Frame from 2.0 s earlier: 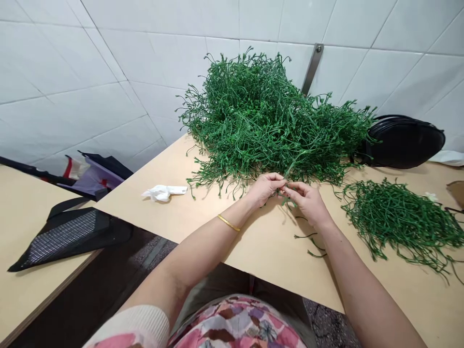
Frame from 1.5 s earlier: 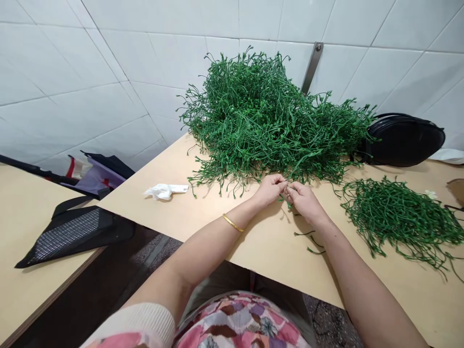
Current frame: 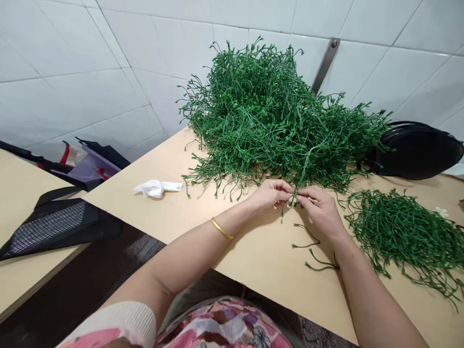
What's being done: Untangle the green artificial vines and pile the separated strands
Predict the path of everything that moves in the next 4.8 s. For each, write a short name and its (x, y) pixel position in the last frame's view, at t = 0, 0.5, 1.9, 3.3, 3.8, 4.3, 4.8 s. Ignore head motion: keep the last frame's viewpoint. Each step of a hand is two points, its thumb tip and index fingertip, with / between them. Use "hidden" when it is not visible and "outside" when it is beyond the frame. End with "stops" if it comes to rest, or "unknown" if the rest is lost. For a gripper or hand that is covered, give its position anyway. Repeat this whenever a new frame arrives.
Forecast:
green artificial vine stem: (294, 195) (291, 196) (291, 192) (273, 189) (281, 193) (287, 191) (284, 190)
left hand: (292, 199)/(293, 194) (291, 201)/(292, 197) (286, 197)/(290, 194) (279, 180)/(278, 182) (283, 181)/(285, 181) (286, 176)/(287, 181) (286, 184)/(284, 187)
right hand: (298, 196)/(295, 197) (293, 199)/(292, 203) (295, 198)/(294, 203) (283, 203)/(281, 211) (284, 195)/(285, 201) (297, 194)/(294, 197) (295, 199)/(292, 201)

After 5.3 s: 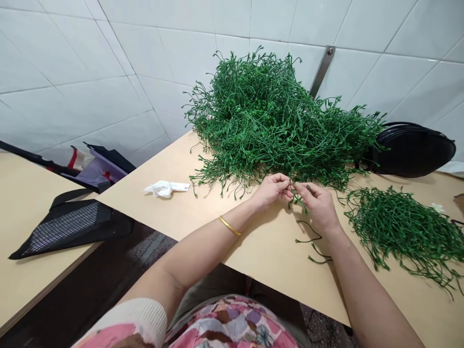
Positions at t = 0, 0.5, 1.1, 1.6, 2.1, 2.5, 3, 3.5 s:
green artificial vine stem: (292, 187) (291, 188) (285, 186) (298, 192) (298, 196) (290, 193) (319, 209) (352, 181)
few loose green vine strands: (312, 245) (312, 245) (312, 245) (312, 245) (335, 252) (341, 218) (354, 215) (348, 218)
left hand: (292, 182)/(290, 183) (293, 181)/(288, 182) (285, 182)/(285, 184) (298, 193)/(296, 197) (300, 195)/(298, 199) (284, 205)/(281, 212) (311, 228)/(307, 237) (310, 184)/(311, 183)
right hand: (296, 184)/(293, 189) (291, 194)/(289, 199) (281, 209)/(279, 214) (413, 202)/(425, 211) (333, 252)/(334, 238) (340, 228)/(334, 224) (349, 208)/(346, 202) (351, 170)/(345, 177)

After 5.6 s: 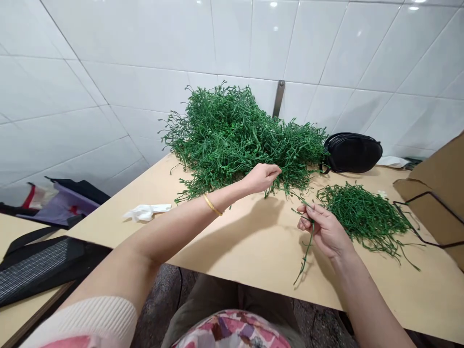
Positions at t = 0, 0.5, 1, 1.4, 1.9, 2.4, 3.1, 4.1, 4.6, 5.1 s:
green artificial vine stem: (310, 240) (342, 327) hidden hidden hidden hidden hidden hidden hidden hidden
branched green vine sprig: hidden hidden hidden hidden hidden hidden (291, 109) (240, 155) (284, 209) (264, 207)
left hand: (277, 174)/(280, 178) (273, 187)/(271, 193) (284, 170)/(285, 172) (286, 161)/(286, 166) (272, 132)/(273, 141) (286, 158)/(287, 163) (288, 127)/(288, 126) (240, 152)/(245, 153) (273, 204)/(279, 202) (266, 184)/(268, 189)
right hand: (305, 208)/(301, 211) (360, 317)/(367, 347) unknown

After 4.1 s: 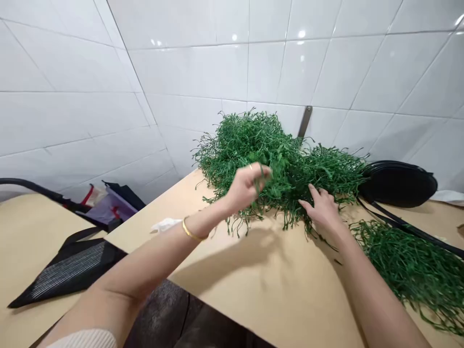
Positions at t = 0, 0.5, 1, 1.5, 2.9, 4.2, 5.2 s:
branched green vine sprig: (267, 182) (311, 246) (287, 238) (286, 246) (288, 248) (285, 247) (284, 253)
left hand: (267, 179)/(272, 180) (298, 237)/(305, 236) (290, 212)/(292, 218) (299, 219)/(295, 229) (296, 232)/(292, 230) (297, 233)/(291, 234) (294, 241)/(287, 236)
right hand: (303, 199)/(310, 187) (301, 223)/(299, 229) (307, 226)/(307, 231) (305, 226)/(301, 216) (301, 228)/(301, 231) (301, 236)/(303, 234) (305, 236)/(303, 235)

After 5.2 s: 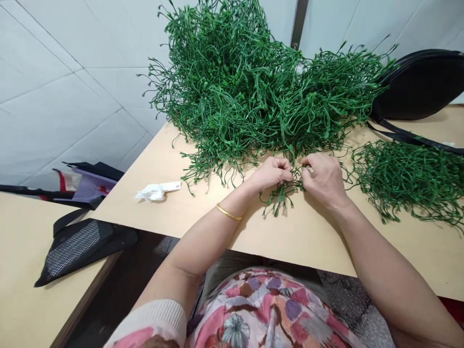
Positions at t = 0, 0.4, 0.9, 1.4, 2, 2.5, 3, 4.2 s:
left hand: (293, 179)/(285, 175) (293, 171)/(291, 166) (289, 163)/(283, 170) (291, 166)/(292, 162) (295, 176)/(292, 172) (297, 173)/(292, 171) (298, 174)/(290, 175) (297, 176)/(289, 176)
right hand: (304, 172)/(302, 170) (300, 171)/(299, 168) (292, 183)/(300, 195) (311, 159)/(317, 168) (296, 176)/(296, 178) unknown

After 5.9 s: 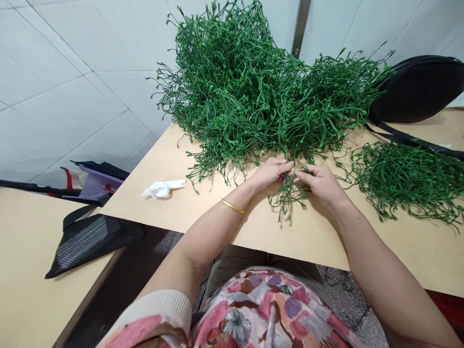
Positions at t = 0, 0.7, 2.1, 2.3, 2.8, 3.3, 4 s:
branched green vine sprig: (289, 195) (292, 198) (290, 189) (284, 189) (284, 191) (280, 183) (291, 185)
left hand: (298, 163)/(289, 174) (302, 175)/(290, 179) (297, 171)/(288, 171) (300, 172)/(291, 171) (308, 173)/(296, 183) (302, 163)/(296, 173) (289, 170)/(287, 161)

